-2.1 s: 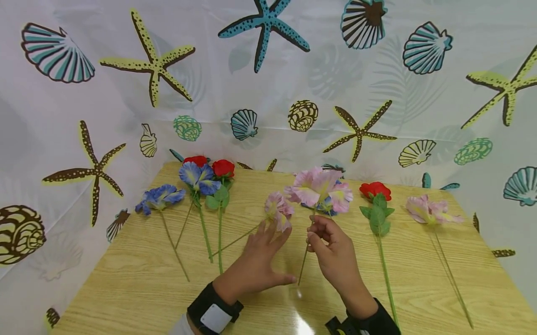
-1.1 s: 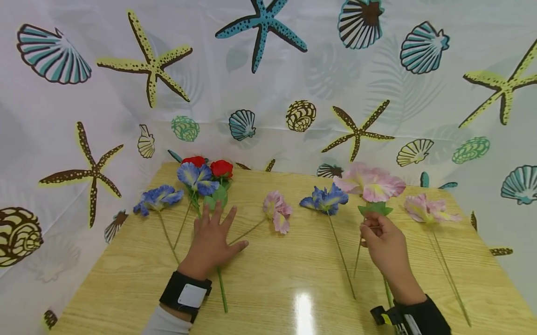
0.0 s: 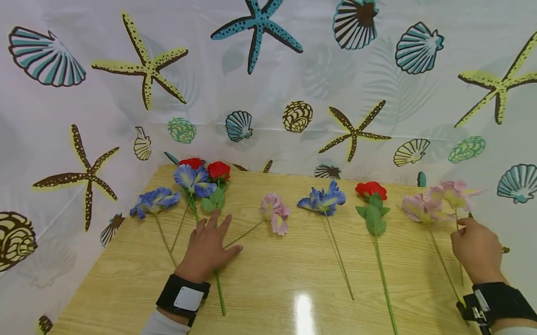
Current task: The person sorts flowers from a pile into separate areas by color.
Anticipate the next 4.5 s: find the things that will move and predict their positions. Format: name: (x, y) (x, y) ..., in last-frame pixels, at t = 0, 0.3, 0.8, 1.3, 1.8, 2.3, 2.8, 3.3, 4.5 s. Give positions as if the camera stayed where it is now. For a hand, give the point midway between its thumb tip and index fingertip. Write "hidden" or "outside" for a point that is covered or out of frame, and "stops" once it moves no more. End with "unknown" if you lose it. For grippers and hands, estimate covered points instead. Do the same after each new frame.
pink iris flower: (454, 195) (447, 209) (444, 212) stops
red rose: (218, 171) (218, 171) (218, 171) (219, 171) (229, 168) (242, 158) (246, 143) (255, 142) (250, 136)
left hand: (239, 227) (236, 228) (234, 235) (229, 236) (223, 231) (226, 223) (242, 220) (257, 225) (275, 231)
right hand: (452, 227) (447, 233) (447, 235) (455, 233) (445, 232) (433, 226) (406, 219) (341, 230) (278, 269)

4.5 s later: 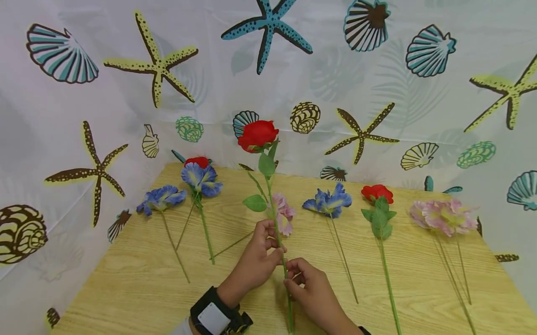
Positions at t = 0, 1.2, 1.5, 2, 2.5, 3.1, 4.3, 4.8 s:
red rose: (258, 136) (339, 129) (367, 133) (386, 154) (380, 175) (385, 181) stops
blue iris flower: (201, 180) (201, 180) (201, 180) (201, 180) (196, 184) (198, 184) (211, 164) (250, 159)
left hand: (281, 232) (238, 223) (228, 222) (214, 221) (206, 225) (201, 228) (217, 220) (248, 222)
right hand: (284, 269) (350, 251) (381, 253) (413, 259) (410, 269) (403, 273) (391, 231) (376, 223)

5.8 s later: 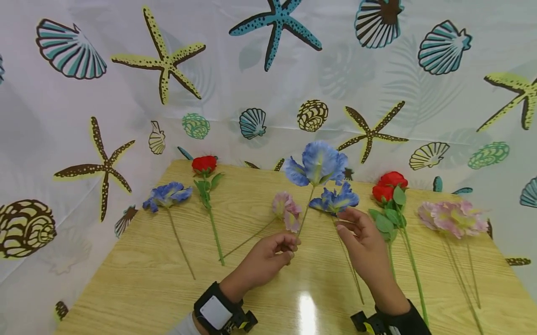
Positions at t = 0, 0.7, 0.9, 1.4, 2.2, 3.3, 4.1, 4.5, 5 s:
blue iris flower: (316, 166) (346, 188) (344, 187) (350, 175) (346, 191) (351, 199) stops
pink iris flower: (286, 211) (286, 211) (286, 211) (286, 211) (286, 211) (285, 208) (288, 168) (306, 174) (311, 189)
left hand: (297, 243) (308, 257) (309, 259) (287, 244) (243, 242) (238, 241) (275, 234) (296, 248) (304, 255)
right hand: (339, 212) (316, 217) (316, 217) (336, 209) (346, 217) (346, 220) (341, 214) (316, 210) (306, 221)

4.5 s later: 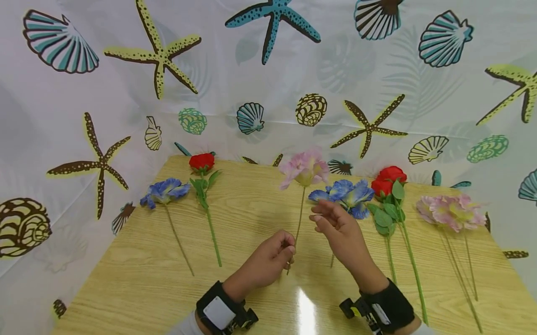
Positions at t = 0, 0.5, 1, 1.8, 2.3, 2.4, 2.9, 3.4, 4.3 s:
pink iris flower: (305, 169) (310, 185) (319, 183) (352, 177) (444, 181) (462, 181) (499, 199) (492, 215) (486, 225)
red rose: (201, 162) (201, 162) (201, 162) (201, 162) (201, 162) (201, 162) (201, 162) (202, 163) (225, 161)
left hand: (295, 244) (303, 251) (299, 232) (262, 227) (246, 223) (243, 222) (226, 219) (221, 233) (211, 233)
right hand: (315, 206) (305, 217) (311, 216) (343, 214) (427, 215) (446, 214) (494, 227) (482, 242) (475, 245)

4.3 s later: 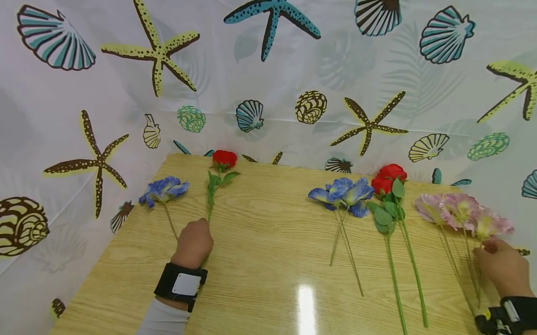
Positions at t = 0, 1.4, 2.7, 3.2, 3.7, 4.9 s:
red rose: (224, 159) (294, 139) (329, 126) (341, 131) (357, 134) (396, 174)
left hand: (210, 232) (265, 232) (302, 244) (308, 252) (304, 247) (247, 214)
right hand: (475, 244) (415, 212) (317, 220) (312, 224) (325, 223) (404, 234)

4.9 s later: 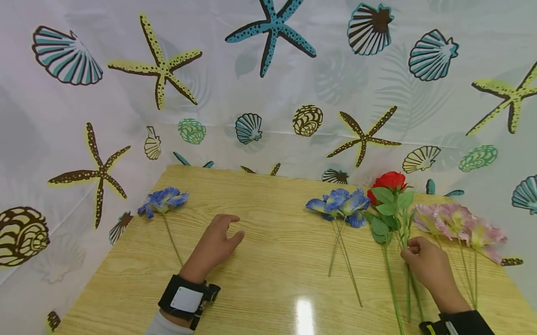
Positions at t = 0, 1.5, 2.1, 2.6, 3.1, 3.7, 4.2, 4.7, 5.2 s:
blue iris flower: (164, 201) (204, 197) (215, 185) (239, 175) (268, 169) (304, 178) (313, 189) (316, 190) (342, 184)
left hand: (245, 223) (181, 248) (205, 235) (232, 230) (264, 233) (293, 251) (301, 263) (304, 256) (272, 241)
right hand: (401, 242) (415, 232) (413, 231) (401, 228) (376, 223) (331, 224) (305, 232) (309, 232) (331, 220)

